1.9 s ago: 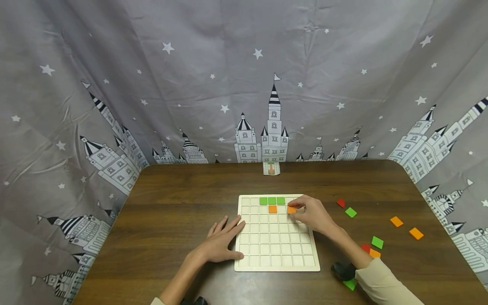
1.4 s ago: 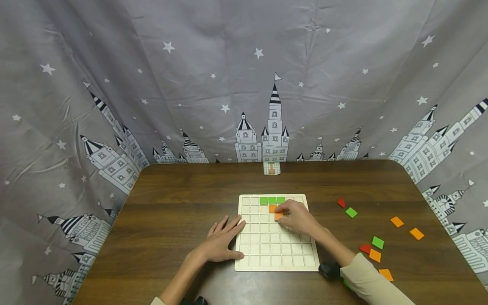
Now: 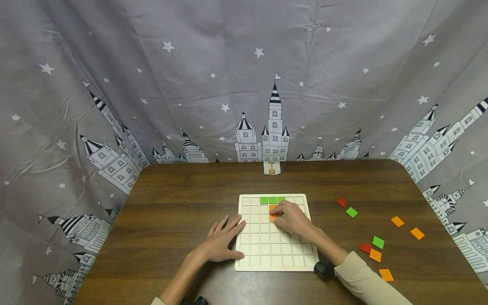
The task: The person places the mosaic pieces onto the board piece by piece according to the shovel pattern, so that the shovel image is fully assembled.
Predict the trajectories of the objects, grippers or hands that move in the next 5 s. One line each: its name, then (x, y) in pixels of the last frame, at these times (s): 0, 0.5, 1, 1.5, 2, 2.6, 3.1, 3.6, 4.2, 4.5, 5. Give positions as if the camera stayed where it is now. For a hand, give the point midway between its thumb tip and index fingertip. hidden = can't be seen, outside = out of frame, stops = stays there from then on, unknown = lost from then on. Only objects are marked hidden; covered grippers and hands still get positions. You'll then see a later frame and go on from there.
orange square mosaic tile: (397, 221) (397, 221) (397, 221) (397, 221) (397, 221) (397, 221) (398, 222) (379, 213) (333, 211) (310, 213) (285, 219)
right hand: (263, 217) (267, 214) (303, 208) (354, 208) (380, 215) (383, 216) (385, 217) (365, 211) (321, 209) (298, 212) (274, 218)

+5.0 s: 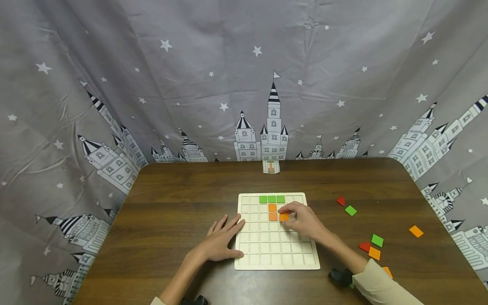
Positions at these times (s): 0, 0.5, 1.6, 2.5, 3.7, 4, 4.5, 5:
orange square mosaic tile: (284, 218) (278, 224) (273, 227) stops
orange square mosaic tile: (416, 231) (416, 231) (416, 231) (416, 231) (416, 231) (417, 232) (417, 232) (403, 227)
right hand: (273, 217) (268, 224) (262, 225) (299, 213) (401, 227) (406, 229) (407, 230) (394, 225)

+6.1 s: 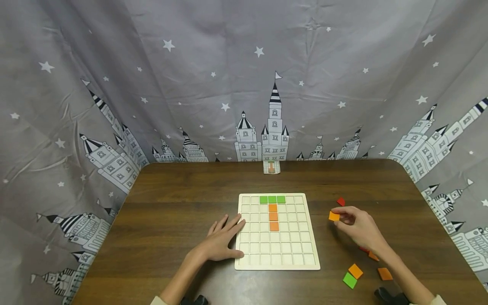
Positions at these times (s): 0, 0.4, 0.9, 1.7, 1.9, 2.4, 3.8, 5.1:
orange square mosaic tile: (334, 217) (306, 220) (286, 230) (274, 236) stops
right hand: (324, 217) (296, 221) (278, 230) (267, 235) (265, 235) (265, 236) (330, 228) (373, 269)

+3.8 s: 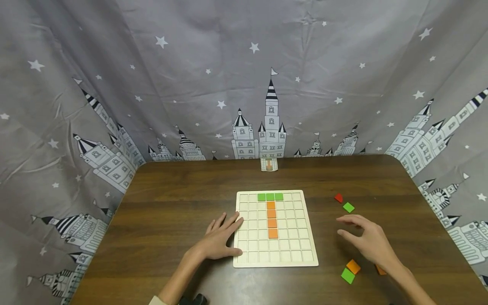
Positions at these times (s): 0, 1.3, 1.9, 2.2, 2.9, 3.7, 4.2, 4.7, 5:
orange square mosaic tile: (380, 270) (380, 270) (379, 264) (369, 255) (322, 229) (290, 224) (287, 227) (284, 231) (283, 233)
right hand: (328, 225) (370, 264) (368, 265) (359, 255) (312, 230) (282, 224) (279, 225) (276, 230) (276, 232)

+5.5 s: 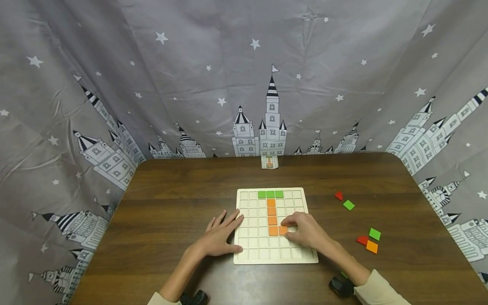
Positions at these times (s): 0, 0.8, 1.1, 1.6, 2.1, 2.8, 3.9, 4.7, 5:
orange square mosaic tile: (372, 247) (372, 247) (372, 247) (372, 247) (372, 247) (372, 244) (317, 225) (279, 228) (269, 229)
right hand: (275, 230) (284, 225) (310, 220) (349, 231) (359, 246) (363, 245) (307, 225) (269, 227) (261, 229)

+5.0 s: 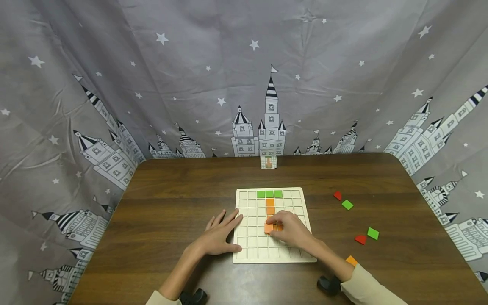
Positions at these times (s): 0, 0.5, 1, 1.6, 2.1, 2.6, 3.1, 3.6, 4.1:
right hand: (260, 228) (254, 229) (252, 230) (252, 230) (254, 229) (275, 223) (317, 229) (339, 254) (340, 259)

